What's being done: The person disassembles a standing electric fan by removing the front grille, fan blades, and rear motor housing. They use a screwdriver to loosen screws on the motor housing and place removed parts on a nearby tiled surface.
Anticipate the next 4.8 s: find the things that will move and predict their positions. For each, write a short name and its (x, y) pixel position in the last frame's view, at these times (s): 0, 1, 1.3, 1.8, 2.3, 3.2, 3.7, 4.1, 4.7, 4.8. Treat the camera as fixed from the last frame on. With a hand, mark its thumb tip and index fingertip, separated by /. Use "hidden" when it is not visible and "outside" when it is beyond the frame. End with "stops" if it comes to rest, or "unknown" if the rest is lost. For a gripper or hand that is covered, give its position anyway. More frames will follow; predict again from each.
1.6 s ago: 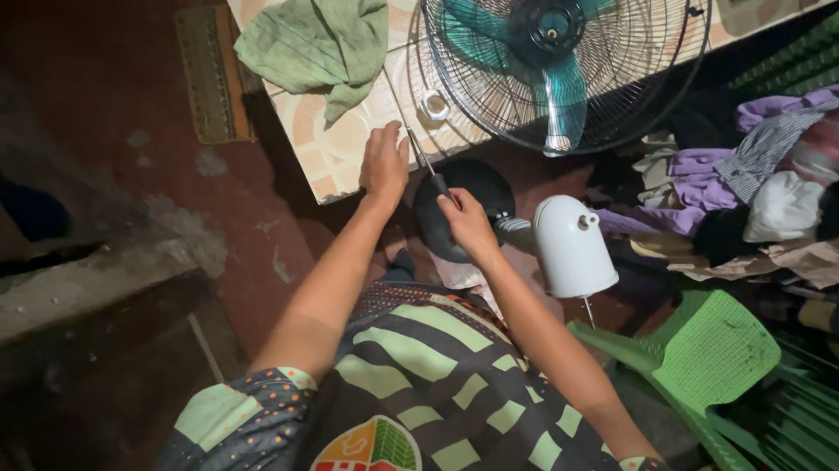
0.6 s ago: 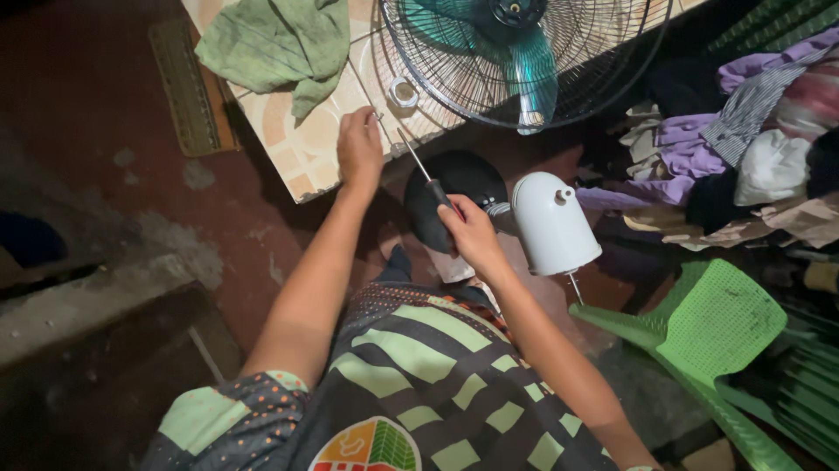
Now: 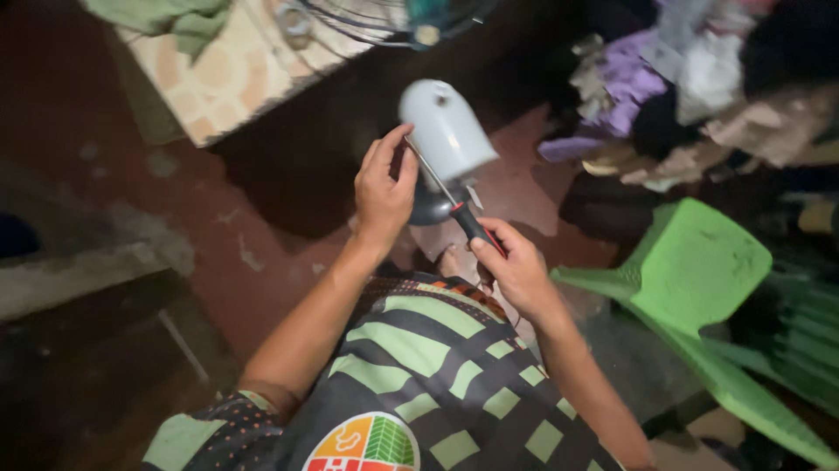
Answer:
black and red handled screwdriver: (456, 207) (517, 212) (515, 214) (516, 212) (516, 213) (514, 211) (508, 209) stops
left hand: (408, 149)/(406, 127) (513, 211)/(508, 209) (512, 211)/(503, 203) (516, 216)/(508, 206) (512, 213)/(506, 204) (521, 205)/(514, 213) (495, 207)/(510, 196) (468, 175)/(480, 160) (472, 174)/(477, 153) (472, 174)/(478, 153)
right hand: (475, 241)/(468, 229) (529, 241)/(518, 236) (526, 241)/(516, 235) (531, 238)/(517, 233) (530, 237)/(517, 232) (517, 241)/(528, 224) (512, 239)/(524, 220) (504, 234)/(518, 218) (504, 241)/(517, 227) (505, 240)/(516, 227)

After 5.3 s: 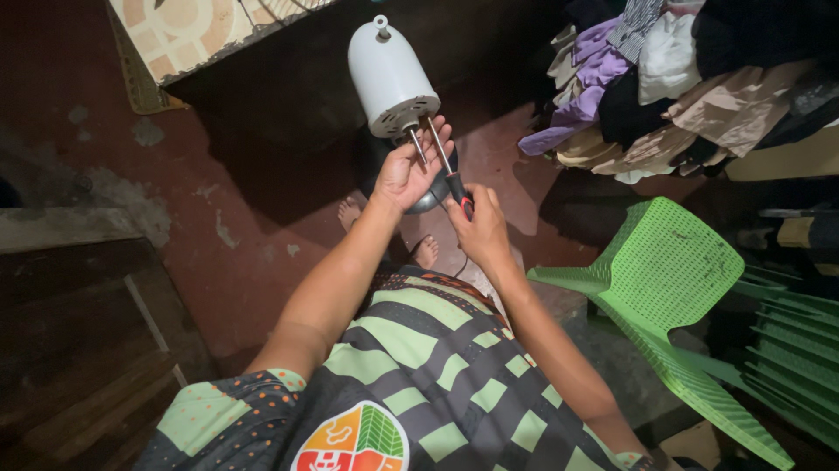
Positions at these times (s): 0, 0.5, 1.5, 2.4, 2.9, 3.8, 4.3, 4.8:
black and red handled screwdriver: (451, 175) (453, 182) (409, 205) (334, 125) (332, 115) (514, 215) (466, 221) (477, 208)
left hand: (423, 139)/(429, 122) (425, 141)/(433, 125) (360, 150)/(369, 148) (281, 45)/(278, 38) (288, 42)/(292, 39) (428, 185)/(436, 170) (438, 178)/(445, 172) (437, 191)/(447, 153)
right hand: (448, 201)/(463, 190) (453, 211)/(466, 197) (424, 225)/(421, 218) (337, 143)/(339, 148) (333, 136)/(337, 139) (516, 241)/(507, 239) (478, 239)/(470, 239) (482, 225)/(473, 225)

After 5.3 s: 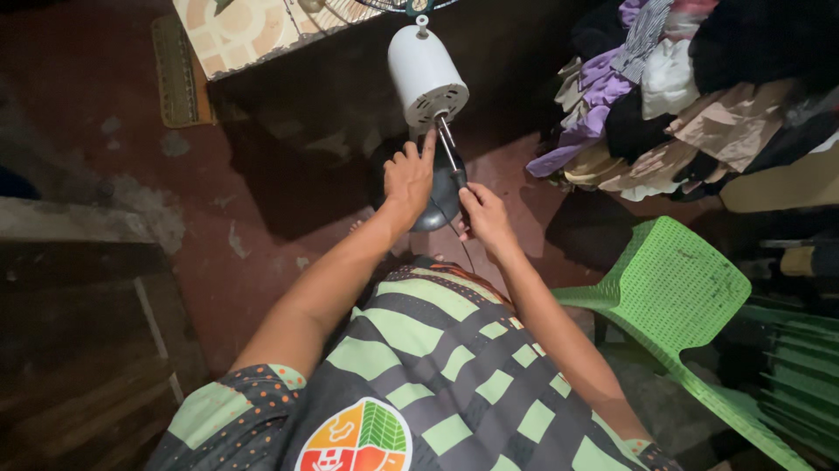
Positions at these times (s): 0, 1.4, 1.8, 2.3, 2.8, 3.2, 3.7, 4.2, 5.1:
left hand: (418, 170)/(428, 132) (433, 139)/(435, 126) (425, 127)/(433, 127) (415, 131)/(426, 128) (424, 174)/(424, 145) (417, 173)/(421, 145) (423, 177)/(423, 148) (424, 181)/(426, 148) (421, 170)/(417, 148)

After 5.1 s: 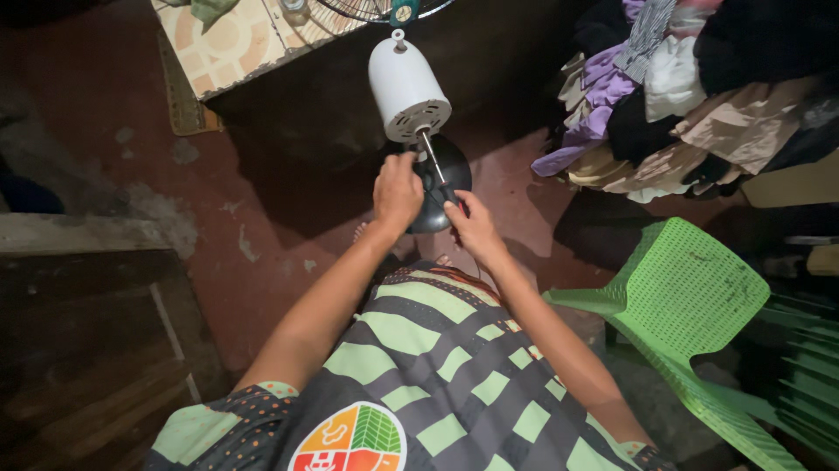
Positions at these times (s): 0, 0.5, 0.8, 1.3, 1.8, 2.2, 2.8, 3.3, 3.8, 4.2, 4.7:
black and red handled screwdriver: (444, 187) (445, 192) (441, 200) (443, 198) (438, 209) (436, 202) (439, 192) (437, 196) (429, 195) (440, 188) (441, 193)
left hand: (414, 174)/(409, 152) (419, 162)/(420, 149) (425, 160)/(432, 151) (433, 157)/(437, 159) (425, 156)/(434, 153) (419, 152)/(428, 151) (420, 150)/(427, 150) (421, 154)/(425, 154) (420, 151)/(430, 150) (423, 147)/(431, 146) (416, 155)/(429, 149)
right hand: (447, 205)/(446, 199) (443, 210)/(449, 203) (446, 212)/(445, 217) (446, 212)/(454, 214) (445, 214)/(435, 221) (439, 215)/(438, 220) (437, 212)/(445, 211) (440, 208)/(440, 220) (439, 207)/(436, 213) (436, 206)/(445, 208) (443, 206)/(445, 216)

